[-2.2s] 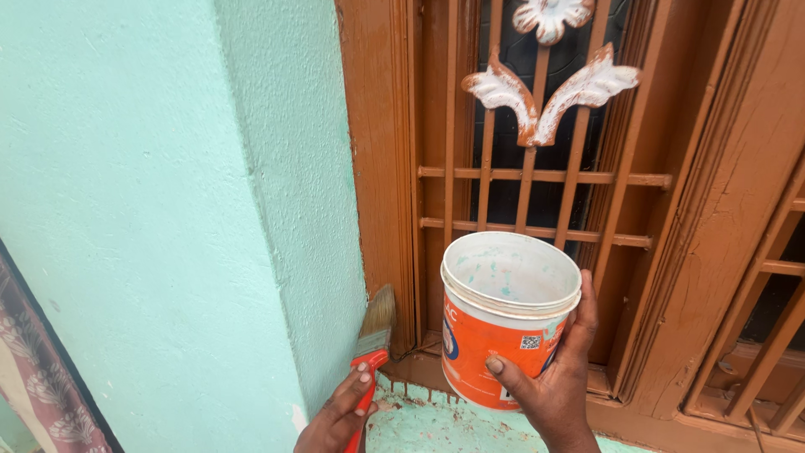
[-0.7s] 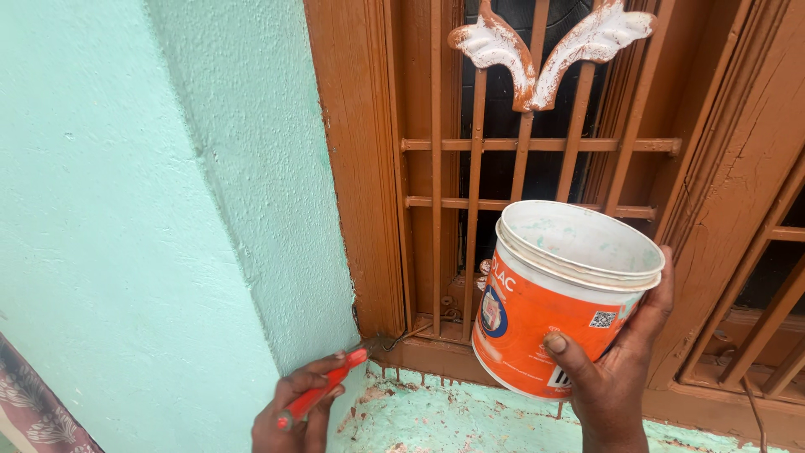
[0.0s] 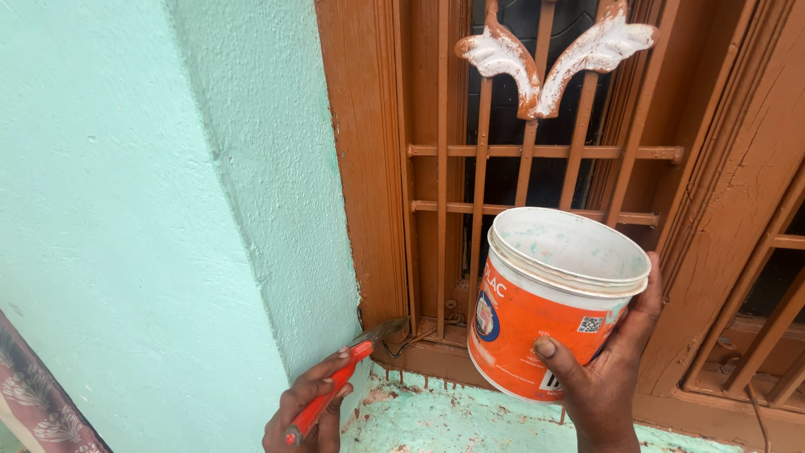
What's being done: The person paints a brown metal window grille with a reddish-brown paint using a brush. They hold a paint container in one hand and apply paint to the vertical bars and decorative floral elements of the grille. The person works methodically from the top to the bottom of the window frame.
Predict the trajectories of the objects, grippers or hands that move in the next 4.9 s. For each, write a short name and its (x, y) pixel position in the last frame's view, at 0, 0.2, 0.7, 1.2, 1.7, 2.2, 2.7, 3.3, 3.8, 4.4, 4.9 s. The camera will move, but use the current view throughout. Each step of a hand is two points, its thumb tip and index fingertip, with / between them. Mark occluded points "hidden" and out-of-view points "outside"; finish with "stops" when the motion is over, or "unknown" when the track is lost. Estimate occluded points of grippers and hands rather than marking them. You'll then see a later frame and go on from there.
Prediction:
orange and white paint bucket: (555, 306) (554, 305) (551, 308) (549, 308) (553, 310) (553, 313) (527, 319) (510, 324) (513, 322) (524, 322) (528, 320)
red-handled paintbrush: (346, 366) (349, 373) (365, 353) (372, 351) (390, 361) (366, 203) (408, 167) (411, 187) (437, 164) (441, 180) (468, 206)
left hand: (332, 386)/(329, 384) (347, 390)/(330, 381) (340, 365)/(351, 344) (381, 398)/(349, 375) (399, 393)/(388, 380) (395, 228)/(336, 208) (441, 174)/(384, 155) (440, 204)/(394, 180) (462, 183)/(426, 158) (460, 192)/(431, 165) (481, 236)/(452, 180)
right hand: (545, 334)/(651, 261) (545, 333)/(650, 262) (545, 335)/(647, 265) (542, 335)/(648, 266) (546, 336)/(649, 264) (545, 339)/(648, 264) (516, 349)/(617, 267) (493, 357)/(595, 277) (498, 356)/(596, 275) (505, 355)/(615, 275) (511, 352)/(621, 275)

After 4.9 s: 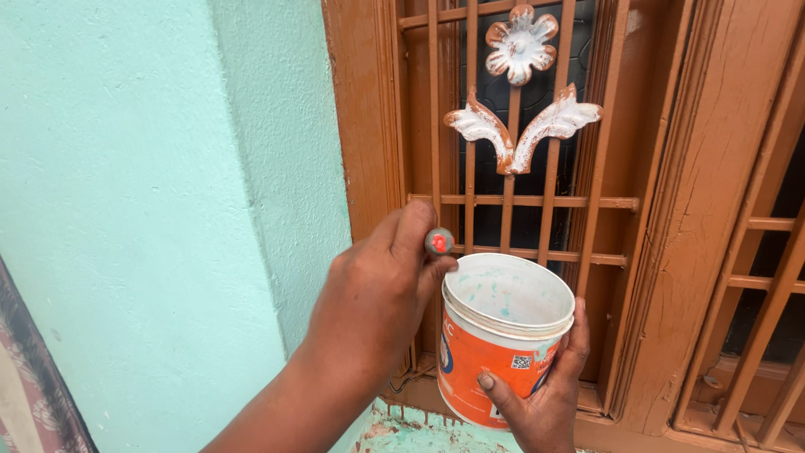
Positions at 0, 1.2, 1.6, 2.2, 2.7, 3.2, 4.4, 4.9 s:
orange and white paint bucket: (502, 342) (516, 341) (552, 335) stops
red-handled paintbrush: (438, 242) (417, 310) (426, 344) (428, 361) (428, 384) (433, 360) (416, 279) (414, 277)
left hand: (449, 265)/(425, 222) (415, 319)/(415, 309) (444, 383)/(445, 380) (455, 411)/(454, 401) (443, 409)/(463, 393) (444, 366)/(421, 354) (432, 283)/(407, 276) (431, 286)/(405, 279)
right hand: (485, 369)/(581, 305) (497, 370)/(602, 305) (539, 356)/(649, 312) (541, 356)/(645, 309) (546, 359)/(649, 309) (548, 356)/(650, 311) (542, 356)/(644, 309) (538, 356)/(641, 309)

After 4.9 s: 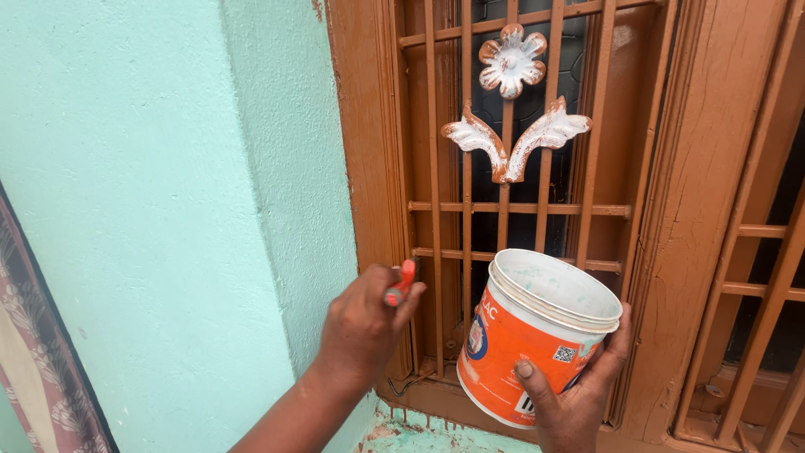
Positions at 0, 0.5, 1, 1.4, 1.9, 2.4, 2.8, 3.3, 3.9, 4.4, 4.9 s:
orange and white paint bucket: (538, 340) (525, 343) (474, 353) (479, 348) (486, 337) (506, 344) (492, 337) (482, 326) (472, 313) (472, 310) (489, 318)
red-handled paintbrush: (404, 279) (390, 278) (389, 233) (441, 256) (463, 284) (570, 340) (543, 331) (532, 317) (424, 310) (405, 285) (414, 287)
left hand: (421, 288)/(395, 281) (408, 280)/(378, 278) (398, 230)/(348, 194) (456, 254)/(433, 207) (450, 249)/(445, 201) (409, 249)/(462, 233) (391, 266)/(450, 251) (406, 331)/(424, 250) (431, 272)/(485, 271) (444, 266)/(496, 275) (453, 271)/(503, 284)
right hand: (524, 356)/(626, 311) (511, 361)/(609, 310) (460, 373)/(542, 304) (463, 375)/(550, 305) (472, 368)/(564, 312) (615, 347)/(582, 325) (601, 337)/(577, 318) (595, 335)/(575, 318) (408, 314)/(425, 294) (396, 292)/(402, 291) (403, 302)/(413, 296)

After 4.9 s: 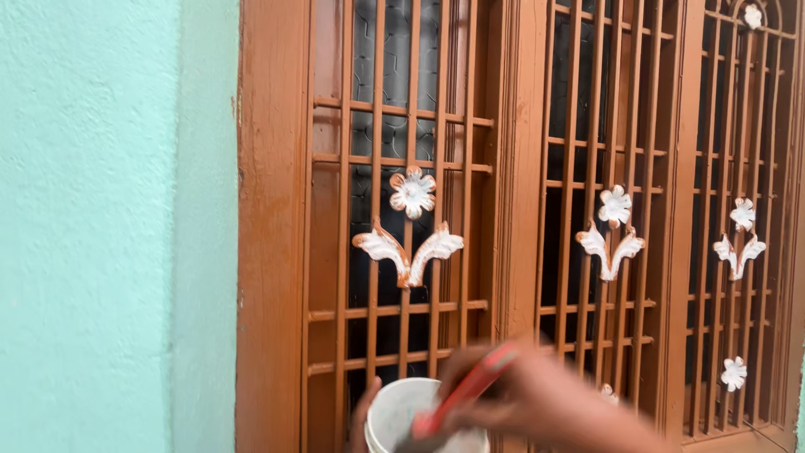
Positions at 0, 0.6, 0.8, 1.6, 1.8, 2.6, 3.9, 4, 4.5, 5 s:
orange and white paint bucket: (421, 425) (482, 328) (457, 256) (404, 260) (400, 264) (411, 301) (402, 327) (401, 328) (387, 357) (391, 363)
red-handled paintbrush: (455, 400) (621, 192) (611, 75) (449, 17) outside (391, 94) (415, 117) (415, 118) (406, 214) (443, 234)
left hand: (377, 384)/(423, 387) (494, 334)/(408, 226) (468, 234)/(389, 154) (376, 235)/(364, 160) (370, 239)/(360, 165) (395, 290)/(360, 207) (384, 325)/(350, 236) (383, 324)/(347, 237) (389, 347)/(329, 266) (398, 357)/(330, 276)
right hand: (456, 418)/(449, 411) (636, 190)/(633, 184) (645, 57)/(644, 53) outside outside (385, 102)/(391, 91) (415, 109)/(419, 103) (414, 110)/(419, 104) (400, 221)/(399, 207) (437, 243)/(438, 228)

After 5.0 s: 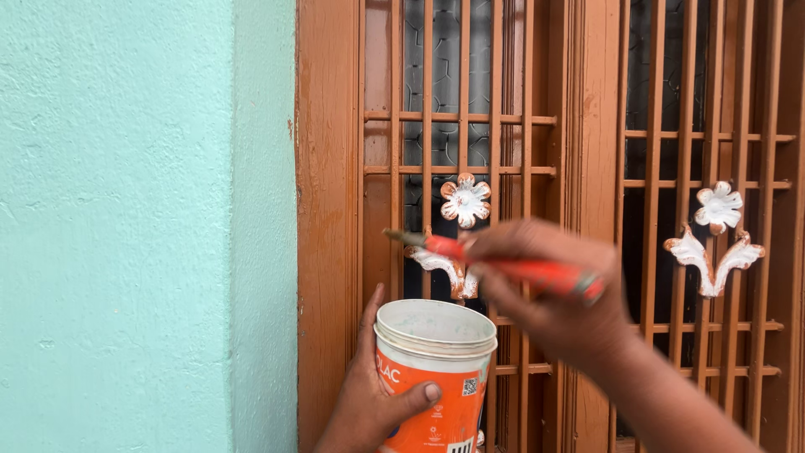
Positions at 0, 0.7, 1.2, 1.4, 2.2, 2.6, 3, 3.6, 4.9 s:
orange and white paint bucket: (433, 384) (433, 341) (432, 343) (433, 342) (448, 322) (438, 304) (433, 307) stops
red-handled paintbrush: (478, 257) (489, 60) outside (478, 20) (505, 97) (501, 196) (509, 196) (573, 61) (537, 86)
left hand: (437, 380)/(376, 290) (433, 319)/(375, 248) (433, 320)/(377, 251) (434, 320)/(378, 250) (464, 307)/(391, 219) (454, 282)/(391, 199) (445, 285)/(388, 204) (442, 286)/(380, 207) (443, 286)/(383, 209)
right hand: (472, 265)/(472, 250) (486, 47)/(489, 39) outside (472, 17)/(476, 14) (494, 101)/(495, 95) (496, 213)/(497, 203) (496, 200)/(496, 194) (563, 63)/(570, 53) (540, 79)/(542, 70)

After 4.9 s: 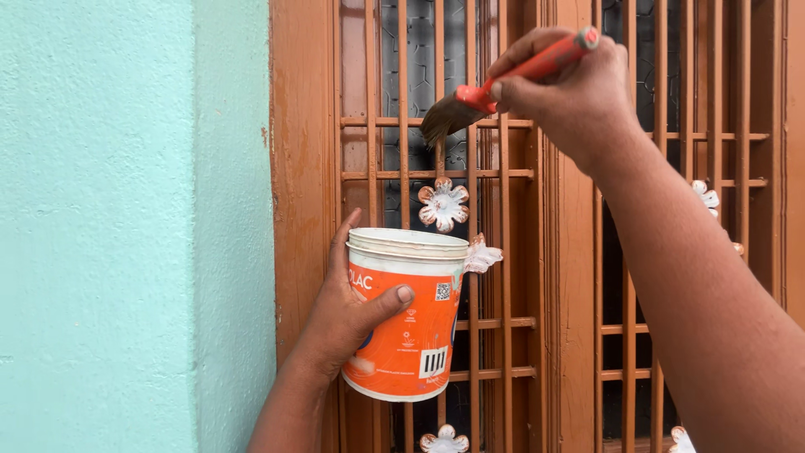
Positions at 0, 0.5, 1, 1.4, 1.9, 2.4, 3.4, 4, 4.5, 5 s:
orange and white paint bucket: (402, 315) (402, 315) (402, 317) (405, 315) (476, 268) (478, 281) (477, 285) (479, 284) stops
red-handled paintbrush: (498, 89) (509, 51) (476, 134) (492, 205) (551, 53) (524, 155) (540, 75) (536, 81) (556, 147) (589, 132)
left hand: (410, 290)/(353, 214) (409, 290)/(353, 214) (409, 292)/(353, 217) (413, 294)/(359, 217) (483, 242)/(418, 169) (480, 259)/(425, 189) (478, 265)/(423, 191) (480, 264)/(423, 191) (485, 266)/(427, 192) (488, 265)/(428, 191)
right hand: (500, 82)/(502, 73) (505, 40)/(510, 35) (474, 140)/(472, 134) (490, 210)/(488, 206) (541, 54)/(546, 35) (523, 168)/(523, 159) (547, 65)/(549, 50) (532, 85)/(533, 84) (556, 160)/(555, 145) (596, 131)/(594, 118)

